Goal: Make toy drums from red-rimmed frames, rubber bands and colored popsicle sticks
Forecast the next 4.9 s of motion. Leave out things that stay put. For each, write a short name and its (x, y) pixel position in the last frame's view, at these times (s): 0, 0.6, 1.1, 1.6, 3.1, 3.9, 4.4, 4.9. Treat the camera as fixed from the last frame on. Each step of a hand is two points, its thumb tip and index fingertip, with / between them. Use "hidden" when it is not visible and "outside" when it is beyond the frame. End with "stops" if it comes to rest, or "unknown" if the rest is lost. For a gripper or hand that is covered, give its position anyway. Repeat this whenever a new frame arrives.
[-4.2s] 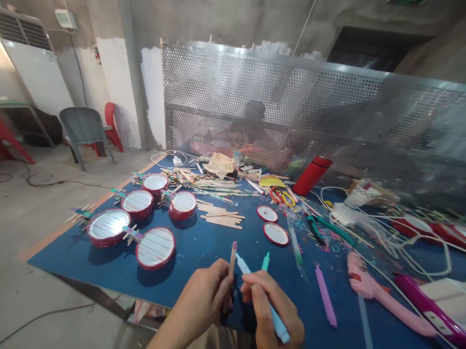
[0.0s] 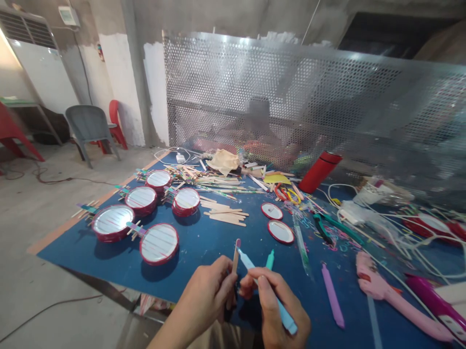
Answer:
light blue marker: (267, 291) (268, 294) (270, 292) (266, 293) (271, 292) (303, 277) (292, 268) (292, 268)
teal green marker: (269, 262) (269, 262) (269, 262) (269, 262) (269, 262) (269, 262) (267, 275) (258, 286)
right hand: (263, 276)/(250, 276) (262, 278)/(249, 279) (265, 277)/(253, 277) (262, 277)/(251, 279) (263, 279)/(250, 277) (294, 277)/(282, 259) (276, 268)/(262, 261) (275, 263)/(261, 266)

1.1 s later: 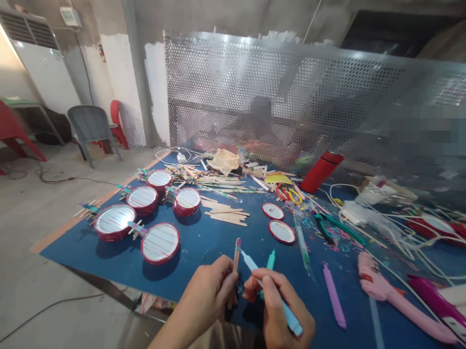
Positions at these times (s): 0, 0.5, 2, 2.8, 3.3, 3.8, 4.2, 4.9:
light blue marker: (271, 292) (267, 292) (272, 292) (304, 276) (293, 268) stops
teal green marker: (271, 262) (271, 262) (271, 262) (271, 262) (268, 275) (258, 286) (296, 318) (265, 283)
right hand: (266, 276)/(253, 276) (263, 277)/(251, 278) (264, 278)/(251, 276) (295, 277)/(283, 259) (277, 268)/(263, 261) (275, 263)/(261, 266) (271, 283)/(268, 276) (253, 273)/(250, 267)

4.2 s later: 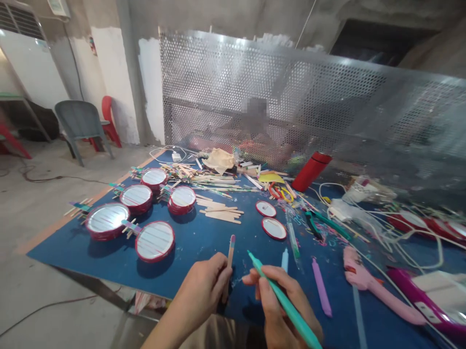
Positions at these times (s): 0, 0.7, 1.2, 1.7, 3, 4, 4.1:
teal green marker: (284, 302) (257, 273) (256, 276) (266, 278) (265, 281) stops
right hand: (263, 276)/(261, 270) (247, 268)/(243, 262) (246, 269)/(241, 266) (253, 266)/(249, 263) (248, 269)/(245, 265) (245, 270)/(241, 267) (245, 270)/(241, 267)

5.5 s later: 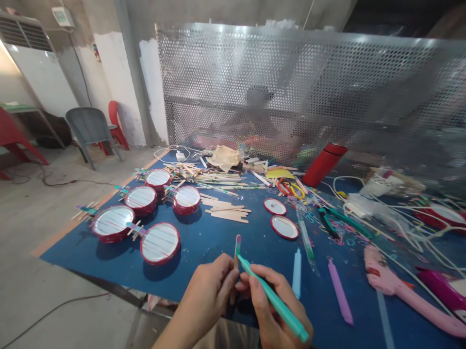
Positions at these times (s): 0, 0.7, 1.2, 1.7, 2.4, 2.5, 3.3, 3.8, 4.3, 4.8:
teal green marker: (272, 297) (277, 300) (277, 297) (275, 305) (272, 302) (275, 304) (285, 301) (268, 259) (273, 263) (273, 263)
purple marker: (340, 292) (340, 292) (340, 292) (340, 292) (340, 292) (340, 292) (340, 292) (340, 292) (334, 270) (322, 296)
left hand: (236, 268)/(232, 283) (237, 267)/(232, 283) (237, 268)/(233, 285) (238, 267)/(235, 284) (238, 268)/(235, 285) (238, 268)/(236, 285) (238, 265)/(235, 279) (234, 258)/(233, 260) (236, 262)/(235, 274) (237, 264)/(237, 275)
right hand: (253, 275)/(250, 269) (258, 275)/(254, 270) (260, 273)/(257, 268) (255, 278)/(251, 272) (253, 277)/(249, 272) (254, 278)/(250, 273) (265, 277)/(262, 268) (286, 262)/(269, 244) (335, 273)/(333, 262) (312, 269)/(303, 255)

